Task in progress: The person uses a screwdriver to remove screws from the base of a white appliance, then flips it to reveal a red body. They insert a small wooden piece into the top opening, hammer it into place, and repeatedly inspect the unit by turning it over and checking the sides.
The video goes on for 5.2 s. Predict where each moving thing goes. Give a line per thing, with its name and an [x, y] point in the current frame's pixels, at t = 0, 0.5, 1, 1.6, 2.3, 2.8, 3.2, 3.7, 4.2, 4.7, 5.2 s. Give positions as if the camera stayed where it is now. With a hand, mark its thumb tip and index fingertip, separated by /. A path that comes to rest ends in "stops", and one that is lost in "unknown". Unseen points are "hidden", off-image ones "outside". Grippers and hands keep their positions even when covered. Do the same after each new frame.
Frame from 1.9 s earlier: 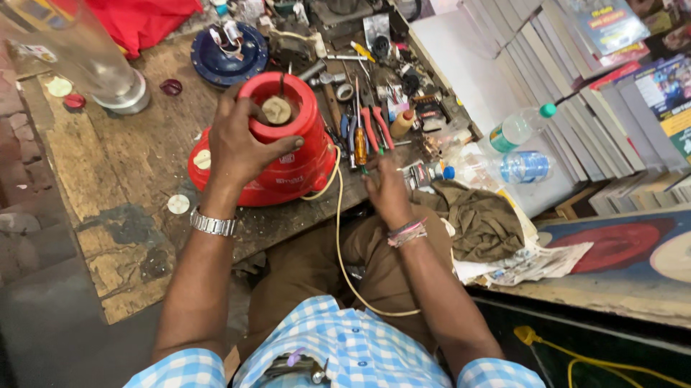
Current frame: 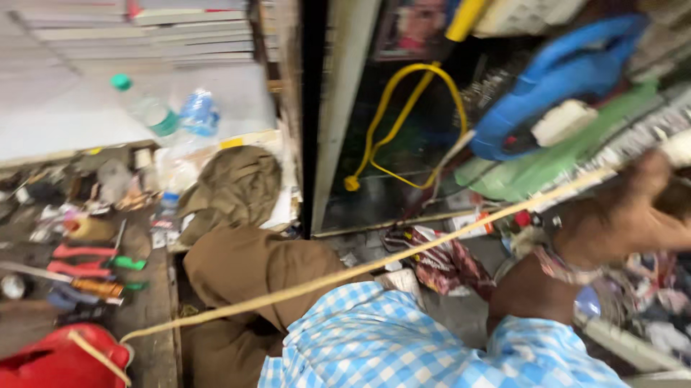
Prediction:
cream power cord with plug: [367, 267] [335, 222] [232, 280] [145, 329] stops
right hand: [645, 156]/[678, 159] [597, 89]/[648, 77] unknown

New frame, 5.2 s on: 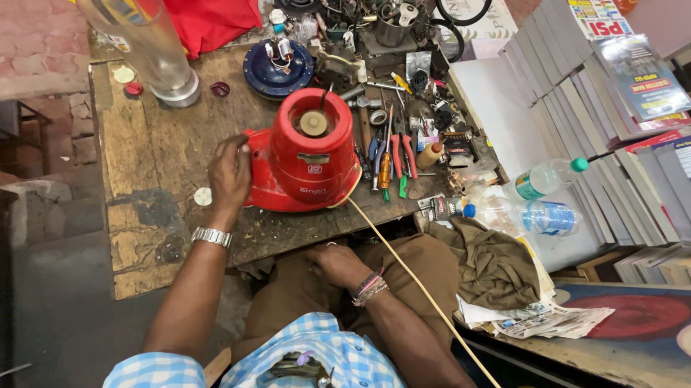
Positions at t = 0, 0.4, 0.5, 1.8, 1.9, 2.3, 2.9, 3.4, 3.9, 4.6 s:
red mixer grinder base: [307, 154] [305, 158] [304, 159] [305, 157] [305, 156] [301, 156] [306, 169] [300, 175] [276, 151] [282, 154]
left hand: [245, 143]/[246, 133] [260, 101]/[281, 99] [260, 101]/[283, 101] [257, 104]/[279, 110] [256, 103]/[284, 106] [260, 92]/[293, 94] [259, 133]/[288, 124] [237, 167]/[271, 136] [180, 113]/[227, 102] [209, 112]/[237, 100]
right hand: [313, 271]/[307, 257] [311, 273]/[306, 258] [311, 273]/[304, 257] [324, 229]/[328, 217] [331, 219]/[333, 211] [338, 201]/[335, 195] [356, 206]/[356, 200] [347, 203]/[354, 181] [351, 218]/[361, 189] [325, 232]/[369, 187]

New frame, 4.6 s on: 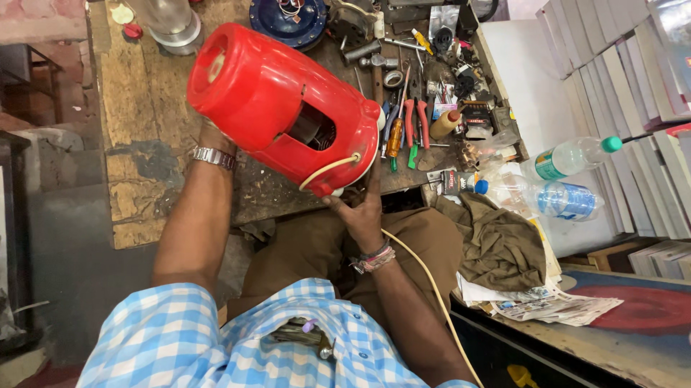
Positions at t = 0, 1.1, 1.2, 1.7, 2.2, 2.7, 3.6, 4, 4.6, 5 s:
red mixer grinder base: [286, 110] [303, 100] [304, 100] [294, 114] [297, 109] [302, 109] [282, 104] [276, 113] [285, 113] [296, 107]
left hand: [209, 58]/[240, 47] [258, 85]/[261, 73] [261, 88]/[263, 76] unknown
right hand: [327, 197]/[377, 153] [335, 185]/[389, 144] [334, 187]/[389, 146] [330, 197]/[387, 156] [333, 193]/[390, 150] [337, 190]/[390, 149] [321, 188]/[379, 140] [319, 197]/[375, 147] [325, 195]/[381, 147] [334, 191]/[388, 146]

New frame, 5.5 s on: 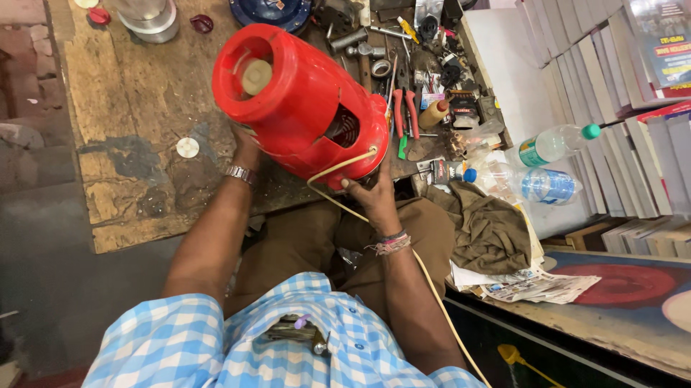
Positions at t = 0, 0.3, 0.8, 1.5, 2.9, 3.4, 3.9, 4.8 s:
red mixer grinder base: [300, 106] [307, 107] [302, 103] [286, 102] [279, 102] [298, 107] [300, 95] [296, 123]
right hand: [342, 181]/[375, 140] [347, 180]/[378, 140] [342, 182]/[378, 139] [330, 184]/[380, 137] [320, 189]/[376, 141] [337, 187]/[382, 142] [335, 179]/[370, 136] [326, 195]/[363, 162]

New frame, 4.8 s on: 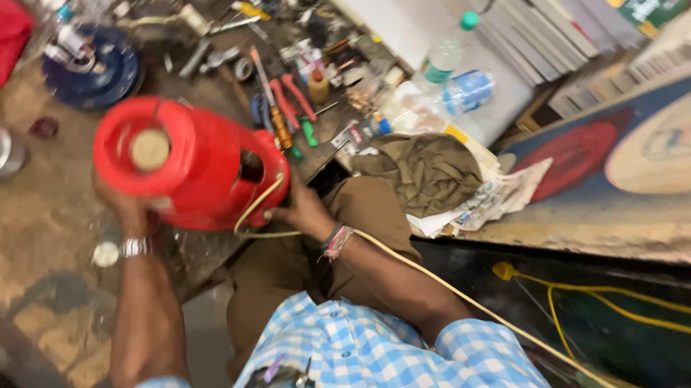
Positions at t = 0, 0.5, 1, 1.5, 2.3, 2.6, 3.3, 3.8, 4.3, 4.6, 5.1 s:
red mixer grinder base: [192, 167] [163, 172] [158, 173] [155, 172] [161, 178] [160, 176] stops
cream power cord with plug: [421, 269] [421, 269] [380, 260] [387, 266] [376, 267] [375, 263] [374, 262] [375, 260] [354, 240] stops
left hand: [125, 147]/[117, 141] [64, 138]/[83, 140] [61, 132]/[71, 144] [68, 135]/[79, 148] [74, 133]/[81, 132] [80, 136]/[84, 126] [85, 136]/[76, 146] [90, 134]/[81, 133] [85, 133]/[77, 131] [85, 135]/[77, 131] [90, 131]/[75, 130]
right hand: [265, 215]/[283, 163] [253, 230]/[258, 188] [267, 251]/[274, 241] [266, 251]/[272, 243] [260, 255]/[267, 247] [260, 249]/[265, 243] [260, 249]/[266, 243] [261, 250]/[266, 240] [267, 249]/[265, 234] stops

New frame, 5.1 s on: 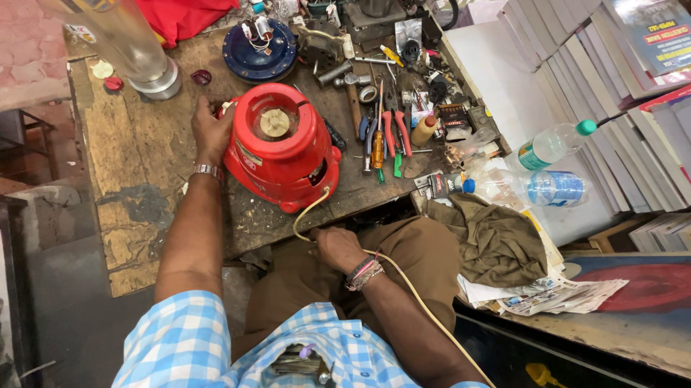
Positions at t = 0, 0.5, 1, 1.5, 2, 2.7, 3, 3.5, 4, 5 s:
red mixer grinder base: [281, 148] [281, 148] [281, 148] [281, 148] [281, 148] [281, 148] [281, 148] [284, 146] [286, 130] [263, 117]
cream power cord with plug: [403, 275] [403, 275] [404, 276] [407, 284] [418, 285] stops
red screwdriver with green cap: [397, 147] [397, 147] [397, 147] [397, 147] [397, 147] [413, 144] [420, 143] [433, 141] [430, 140] [380, 201]
left hand: [236, 97]/[225, 93] [229, 101]/[234, 92] [235, 98]/[237, 89] [237, 96]/[228, 96] [238, 95]/[232, 95] [236, 99]/[228, 97] [232, 101]/[223, 100] [308, 174]/[221, 119] [307, 129]/[215, 69] [251, 102]/[167, 55]
right hand: [311, 254]/[315, 239] [312, 254]/[316, 240] [312, 254]/[317, 239] [313, 254]/[321, 242] [335, 200]/[342, 186] [394, 149]/[390, 144] [386, 141]/[389, 132] [418, 137]/[426, 134] [417, 141]/[429, 130] [363, 211]/[376, 191]

